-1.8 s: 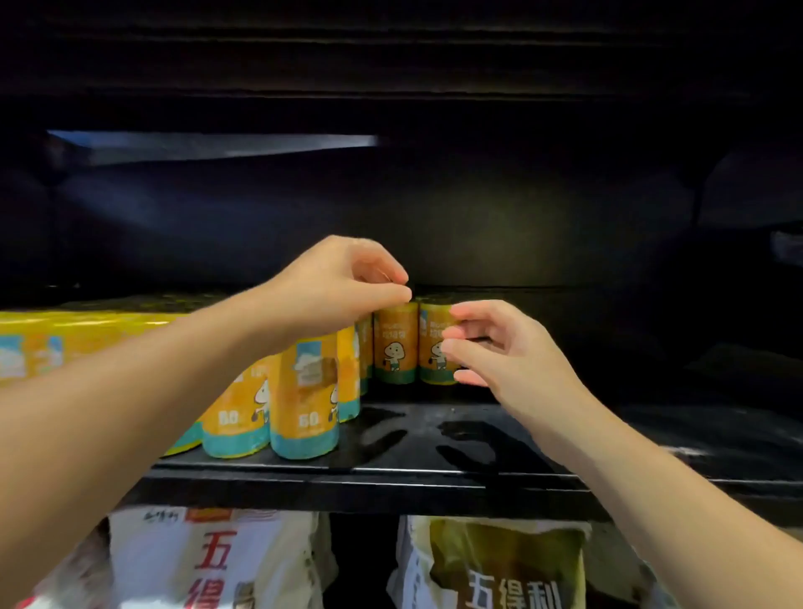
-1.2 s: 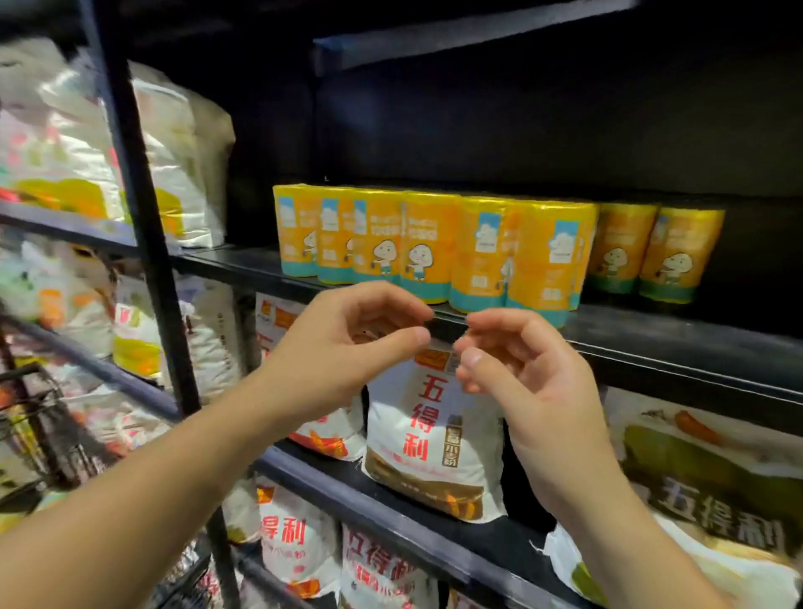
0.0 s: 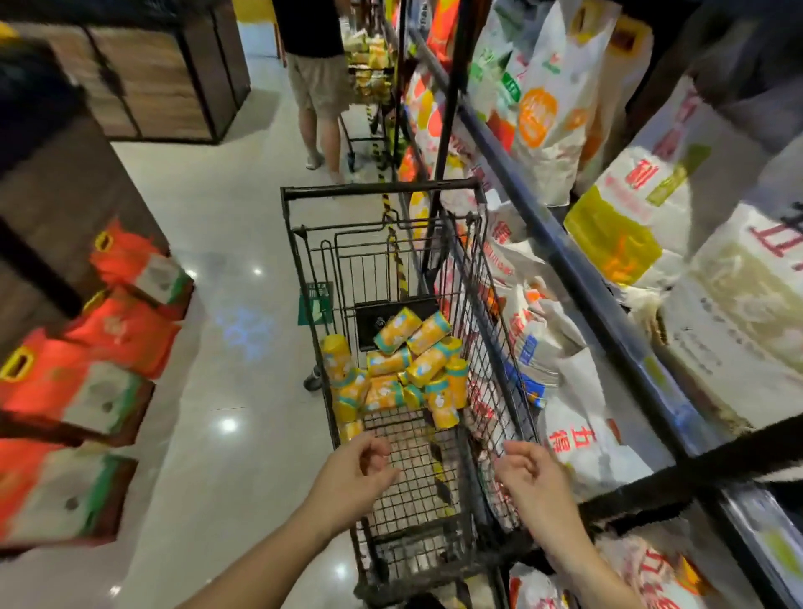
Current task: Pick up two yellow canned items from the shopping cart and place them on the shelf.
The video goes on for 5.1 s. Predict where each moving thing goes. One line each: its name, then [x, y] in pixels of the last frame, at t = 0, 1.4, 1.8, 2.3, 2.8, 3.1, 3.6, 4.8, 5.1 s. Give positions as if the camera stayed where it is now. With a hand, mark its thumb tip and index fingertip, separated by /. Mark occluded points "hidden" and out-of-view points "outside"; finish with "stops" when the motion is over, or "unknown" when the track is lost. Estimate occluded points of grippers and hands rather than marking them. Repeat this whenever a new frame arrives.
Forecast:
yellow garbage bag roll: [354, 390] [365, 370] [369, 374] [386, 389] [391, 385] [392, 384] [453, 387] hidden hidden
yellow garbage bag roll: [442, 404] [438, 393] [439, 399] [443, 415] [465, 404] [484, 419] [610, 462] hidden hidden
left hand: [394, 471]/[394, 461] [365, 395]/[347, 390] [375, 395]/[355, 397] [387, 408]/[376, 409] [402, 419]/[389, 393] [406, 380]/[402, 381] [476, 366]/[470, 353] unknown
right hand: [499, 471]/[497, 457] [431, 416]/[452, 408] [431, 421]/[444, 424] [440, 428]/[455, 433] [464, 410]/[490, 405] [474, 423]/[512, 401] [602, 444]/[650, 424] unknown

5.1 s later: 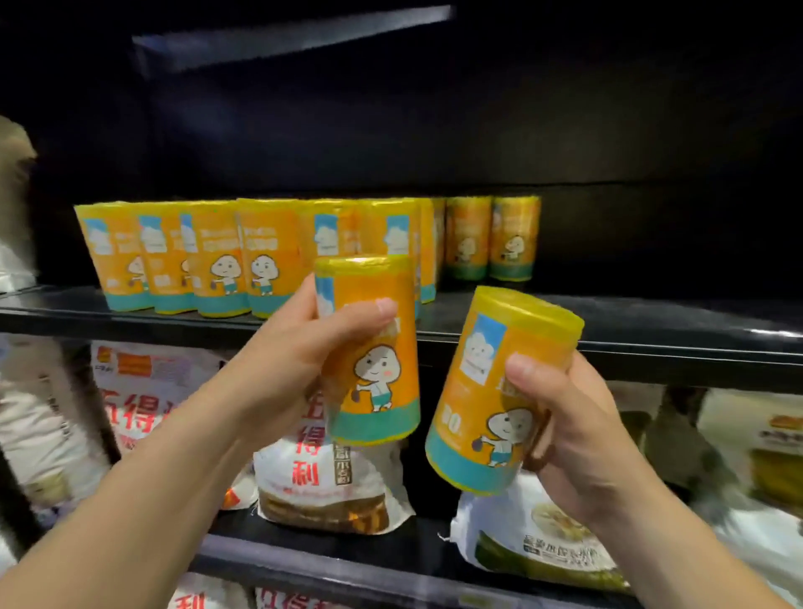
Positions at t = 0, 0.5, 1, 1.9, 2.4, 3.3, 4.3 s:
yellow garbage bag roll: [369, 350] [499, 226] [487, 194] [471, 238] [466, 245] [466, 238] [417, 238]
yellow garbage bag roll: [502, 390] [641, 279] [587, 216] [527, 239] [516, 242] [518, 241] [466, 237]
left hand: [403, 320]/[388, 282] [553, 189]/[516, 177] [525, 170]/[489, 137] [488, 221]/[474, 198] [481, 227]/[470, 200] [482, 187]/[478, 168] [259, 353]/[266, 315]
right hand: [503, 397]/[485, 331] [623, 233]/[618, 217] [563, 174]/[586, 172] [508, 216]/[554, 201] [504, 228]/[519, 214] [519, 235]/[558, 209] [331, 382]/[336, 343]

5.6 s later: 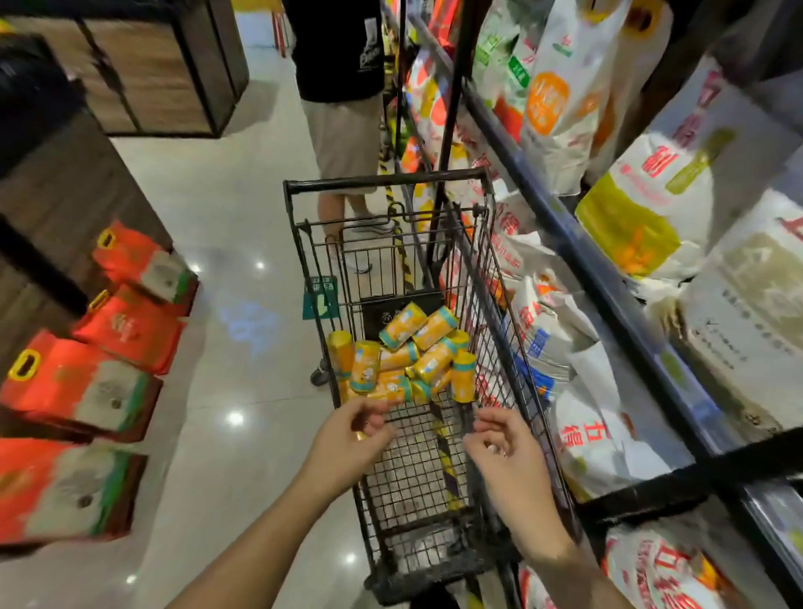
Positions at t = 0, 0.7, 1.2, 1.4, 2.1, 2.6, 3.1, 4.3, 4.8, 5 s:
yellow garbage bag roll: [403, 325] [403, 325] [404, 321] [408, 321] [396, 334] [383, 359] [389, 394] hidden hidden hidden
yellow garbage bag roll: [434, 328] [434, 328] [433, 324] [433, 328] [435, 338] [442, 361] [490, 401] hidden hidden hidden
left hand: [392, 430]/[391, 417] [400, 378]/[391, 373] [408, 335]/[398, 330] [415, 330]/[395, 313] [412, 331]/[391, 329] [397, 349]/[376, 346] [414, 383]/[387, 366] unknown
right hand: [464, 441]/[471, 418] [432, 355]/[438, 347] [438, 321]/[457, 309] [436, 313]/[460, 310] [437, 330]/[442, 335] [443, 368]/[439, 370] [498, 427]/[472, 401] unknown

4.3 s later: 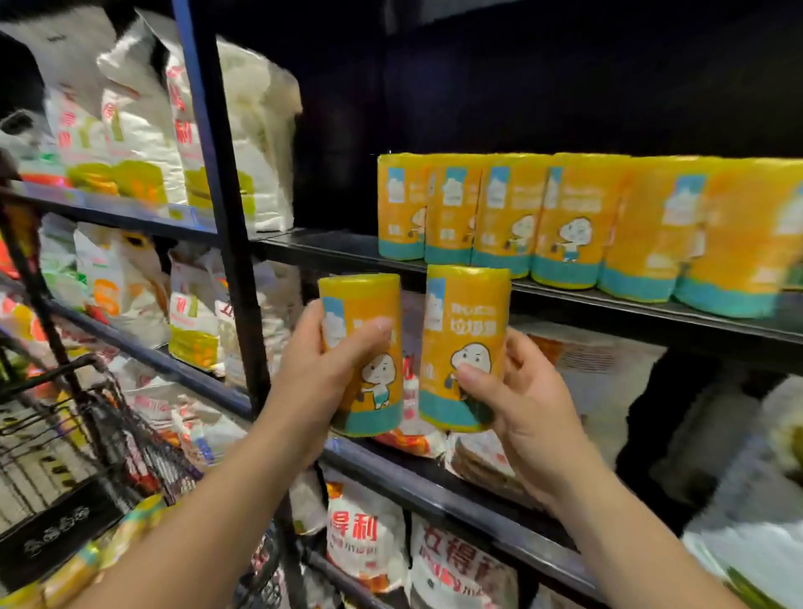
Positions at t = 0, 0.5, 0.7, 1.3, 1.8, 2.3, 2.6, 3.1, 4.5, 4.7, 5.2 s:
yellow garbage bag roll: [363, 355] outside outside outside outside outside outside outside outside hidden hidden
yellow garbage bag roll: [463, 348] outside outside outside outside outside outside outside outside hidden hidden
left hand: [387, 328]/[369, 308] outside outside outside outside outside outside outside [494, 426]/[488, 387] [337, 446]/[340, 411] [79, 513]/[77, 488]
right hand: [449, 377]/[465, 332] outside outside outside outside outside outside outside [598, 435]/[627, 395] [417, 463]/[428, 427] [169, 480]/[169, 457]

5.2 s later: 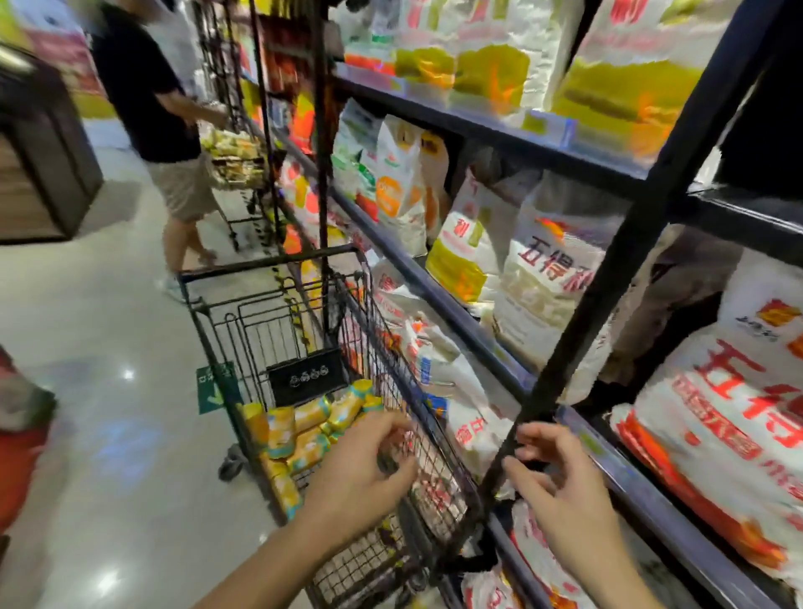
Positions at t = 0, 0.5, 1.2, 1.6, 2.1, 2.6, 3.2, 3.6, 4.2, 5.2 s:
yellow garbage bag roll: [281, 432] [281, 432] [281, 432] [278, 428] [277, 433] [293, 421] [305, 401] [338, 396] [579, 426] hidden
yellow garbage bag roll: [348, 407] [348, 407] [348, 407] [341, 415] [342, 418] [344, 423] [366, 404] [408, 407] [741, 531] hidden
left hand: [418, 454]/[419, 427] [319, 421]/[314, 403] [296, 422]/[281, 424] [297, 432]/[273, 435] [296, 430]/[271, 447] [300, 419]/[293, 422] [315, 412]/[307, 405] [350, 427]/[335, 394] [619, 453]/[585, 403] unknown
right hand: [502, 466]/[510, 441] [365, 410]/[368, 391] [346, 420]/[344, 399] [352, 408]/[335, 390] [351, 413]/[333, 394] [341, 431]/[354, 420] [362, 402]/[361, 407] [397, 421]/[407, 404] [743, 581]/[708, 484] unknown

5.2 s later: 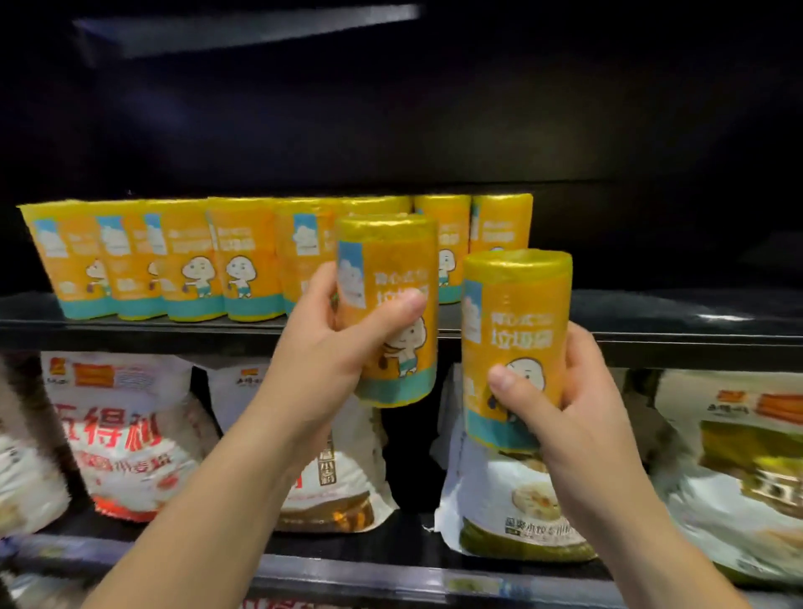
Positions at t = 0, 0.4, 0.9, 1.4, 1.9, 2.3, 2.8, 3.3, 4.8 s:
yellow garbage bag roll: [388, 310] [464, 244] [471, 232] [463, 250] [450, 258] [450, 259] [450, 255] [439, 255] hidden
yellow garbage bag roll: [516, 350] [585, 281] [557, 254] [526, 258] [509, 258] [507, 257] [511, 257] [506, 256] hidden
left hand: [429, 309]/[399, 264] [500, 222]/[464, 195] [521, 215]/[451, 161] [505, 234]/[446, 193] [489, 224]/[429, 206] [491, 231]/[433, 207] [470, 234]/[427, 176] [321, 349]/[293, 310] outside
right hand: [486, 377]/[515, 318] [569, 302]/[588, 249] [510, 273]/[571, 215] [485, 268]/[545, 222] [461, 274]/[532, 218] [458, 275]/[530, 218] [480, 263]/[563, 188] [375, 354]/[412, 298] outside

